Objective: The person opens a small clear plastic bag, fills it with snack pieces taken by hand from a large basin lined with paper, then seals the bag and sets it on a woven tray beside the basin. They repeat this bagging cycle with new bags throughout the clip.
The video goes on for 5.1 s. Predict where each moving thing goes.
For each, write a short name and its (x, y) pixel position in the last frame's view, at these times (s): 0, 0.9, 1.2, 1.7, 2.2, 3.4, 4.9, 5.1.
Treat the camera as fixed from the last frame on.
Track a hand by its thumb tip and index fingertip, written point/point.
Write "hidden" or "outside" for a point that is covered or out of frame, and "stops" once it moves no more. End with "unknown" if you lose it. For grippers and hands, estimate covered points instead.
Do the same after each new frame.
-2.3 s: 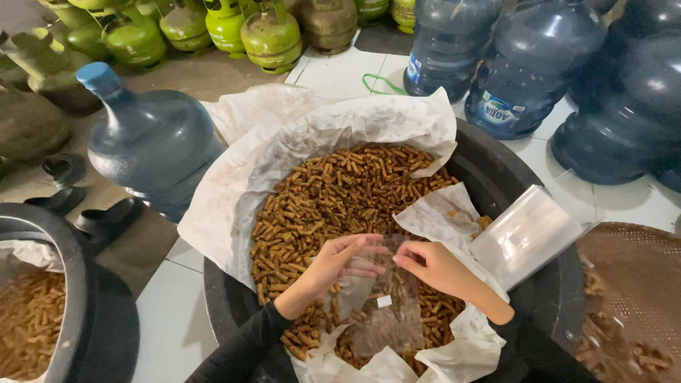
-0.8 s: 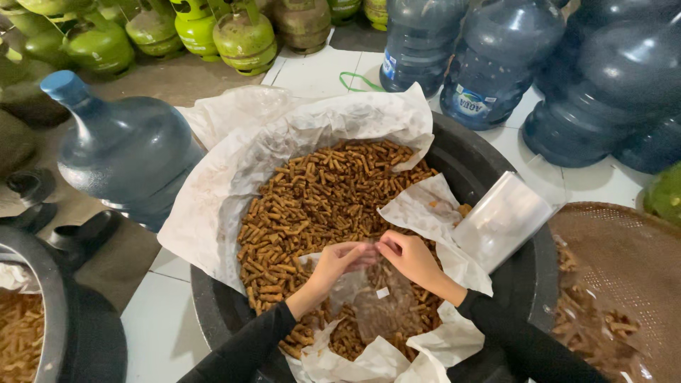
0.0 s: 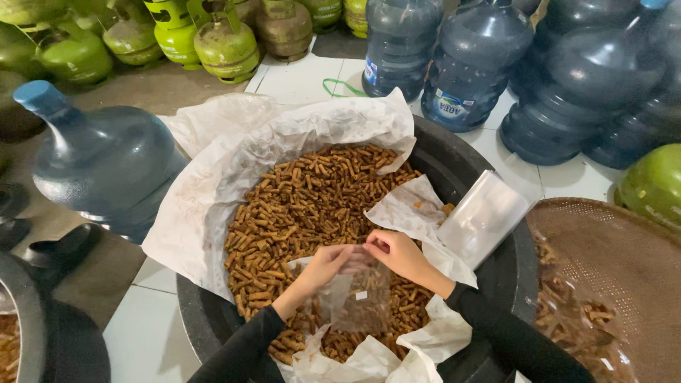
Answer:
small clear plastic bag: (360, 290) (362, 271) (363, 266) (375, 268) (391, 262) (340, 228) (354, 211) (354, 209)
left hand: (352, 251)/(365, 250) (350, 251)/(351, 246) (357, 263)/(362, 240) (414, 310)/(433, 281) (368, 273)/(386, 235) (342, 230)/(327, 200) (343, 244)/(331, 194) (341, 242)/(331, 193)
right hand: (366, 247)/(371, 246) (379, 252)/(379, 246) (374, 268)/(361, 257) (375, 300)/(357, 275) (366, 266)/(358, 231) (360, 352)/(329, 326) (401, 183)/(396, 186) (378, 202)/(375, 198)

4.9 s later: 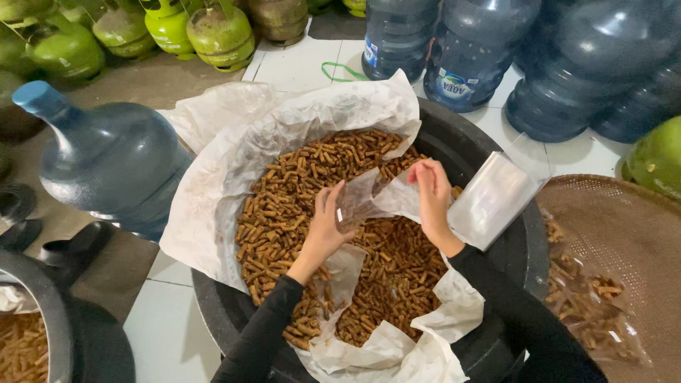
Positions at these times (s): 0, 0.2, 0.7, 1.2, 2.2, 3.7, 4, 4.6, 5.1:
small clear plastic bag: (366, 199) (367, 197) (381, 229) (393, 238) (355, 189) (365, 205) (353, 190) stops
left hand: (357, 232)/(342, 183) (354, 230)/(344, 182) (361, 244)/(363, 197) (369, 250)/(375, 213) (355, 218)/(334, 180) (363, 230)/(349, 187) (359, 222)/(346, 187) stops
right hand: (413, 169)/(407, 173) (390, 189)/(387, 186) (377, 245)/(358, 214) (372, 250)/(363, 234) (388, 310)/(362, 286) (386, 322)/(363, 308) (383, 340)/(358, 315) (391, 342)/(375, 336) (384, 344)/(376, 338)

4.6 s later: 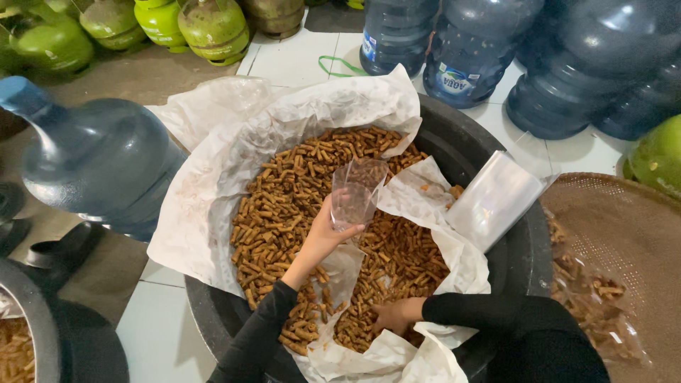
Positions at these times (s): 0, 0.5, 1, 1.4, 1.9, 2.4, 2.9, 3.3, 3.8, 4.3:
small clear plastic bag: (356, 194) (358, 194) (363, 193) (371, 208) (371, 209) (376, 207) (375, 213) (372, 219) (364, 211) (317, 164)
handful of brown snack sticks: hidden (381, 324) (394, 283) (418, 175) (403, 170) (401, 173) (399, 189) (387, 210) (361, 222) (315, 189)
left hand: (362, 227)/(347, 189) (359, 226)/(344, 188) (359, 227)/(341, 191) (365, 242)/(349, 198) (373, 242)/(358, 201) (374, 243)/(356, 205) (369, 244)/(355, 205) (374, 244)/(361, 205) (372, 240)/(354, 196) (325, 200)/(293, 162)
right hand: (391, 347)/(375, 341) (384, 349)/(376, 343) (382, 286)/(372, 282) (417, 182)/(408, 179) (401, 180)/(392, 173) (396, 184)/(392, 179) (390, 187)/(383, 190) (394, 218)/(377, 201) (364, 198)/(363, 185) (341, 253)/(328, 236)

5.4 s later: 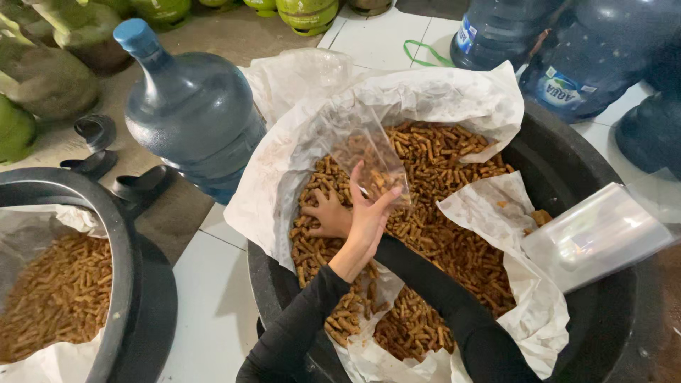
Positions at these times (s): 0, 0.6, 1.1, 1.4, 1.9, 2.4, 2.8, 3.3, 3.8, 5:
small clear plastic bag: (372, 165) (410, 179) (448, 226) (450, 231) (448, 236) (453, 247) (450, 255) (440, 225) (421, 204) (397, 171)
handful of brown snack sticks: (379, 184) (405, 203) (427, 239) (431, 244) (430, 248) hidden hidden hidden hidden hidden
handful of brown snack sticks: (317, 215) (405, 259) (531, 249) (515, 221) (493, 218) (474, 239) (442, 259) (436, 237) (422, 209) (399, 198)
left hand: (394, 193)/(365, 161) (420, 215)/(396, 176) (436, 256)/(425, 212) (438, 264)/(428, 220) (432, 267)/(429, 229) (438, 273)/(435, 230) (444, 283)/(443, 236) (444, 269)/(440, 219) (435, 243)/(419, 188) (378, 195)/(397, 187)
right hand: (299, 234)/(292, 207) (391, 262)/(380, 249) (519, 255)/(500, 244) (504, 225)/(489, 217) (492, 229)/(479, 214) (487, 247)/(479, 240) (469, 259)/(463, 237) (508, 190)/(523, 183) (426, 354)/(402, 329) (394, 354)/(387, 310)

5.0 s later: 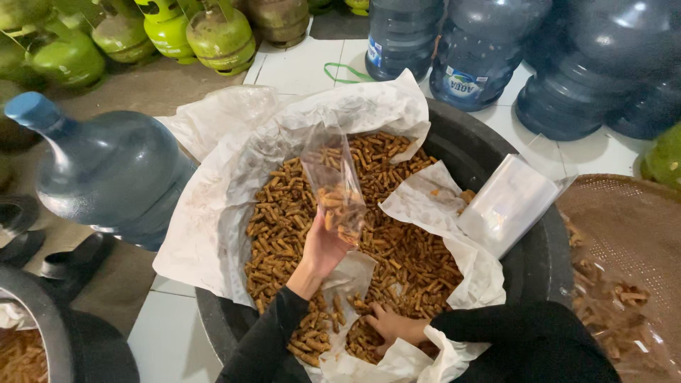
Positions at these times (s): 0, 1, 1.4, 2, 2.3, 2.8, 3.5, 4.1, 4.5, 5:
small clear plastic bag: (333, 186) (356, 185) (368, 194) (360, 200) (363, 206) (421, 246) (641, 212) (615, 256) stops
handful of brown snack sticks: (340, 210) (353, 205) (359, 211) hidden hidden hidden hidden hidden hidden hidden
handful of brown snack sticks: (372, 322) (388, 294) (426, 164) (375, 188) (366, 210) (435, 237) (650, 205) hidden hidden hidden
left hand: (321, 211)/(338, 200) (334, 212)/(336, 205) (348, 218)/(345, 204) (357, 227)/(348, 205) (361, 232)/(361, 219) (388, 267)/(404, 246) (371, 253)/(373, 249) (464, 201)/(464, 189) (501, 181)/(492, 170) (499, 174)/(494, 172)
right hand: (374, 359)/(360, 318) (378, 301)/(368, 301) (414, 169)/(397, 167) (380, 180)/(353, 173) (382, 175)/(396, 161) (491, 198)/(519, 194) outside (597, 226)/(604, 245) (509, 252)/(520, 261) (511, 253)/(521, 261)

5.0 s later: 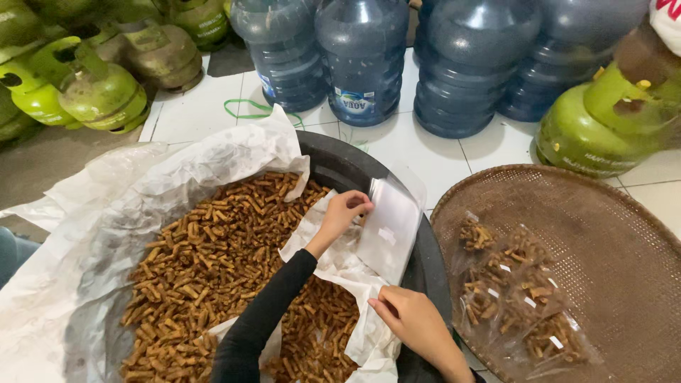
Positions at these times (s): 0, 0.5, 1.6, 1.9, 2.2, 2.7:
small clear plastic bag: (389, 227) (325, 218) (242, 367) (234, 370) (248, 369) (243, 362)
left hand: (371, 205)/(368, 204) (296, 217)/(297, 221) (209, 325)/(236, 312) (213, 322)/(235, 320) (222, 327)/(242, 316) (231, 327)/(241, 321)
right hand: (371, 303)/(387, 309) (366, 311)/(378, 311) (247, 331)/(260, 325) (239, 332)/(249, 326) (240, 319)/(248, 314) (233, 329)/(239, 319)

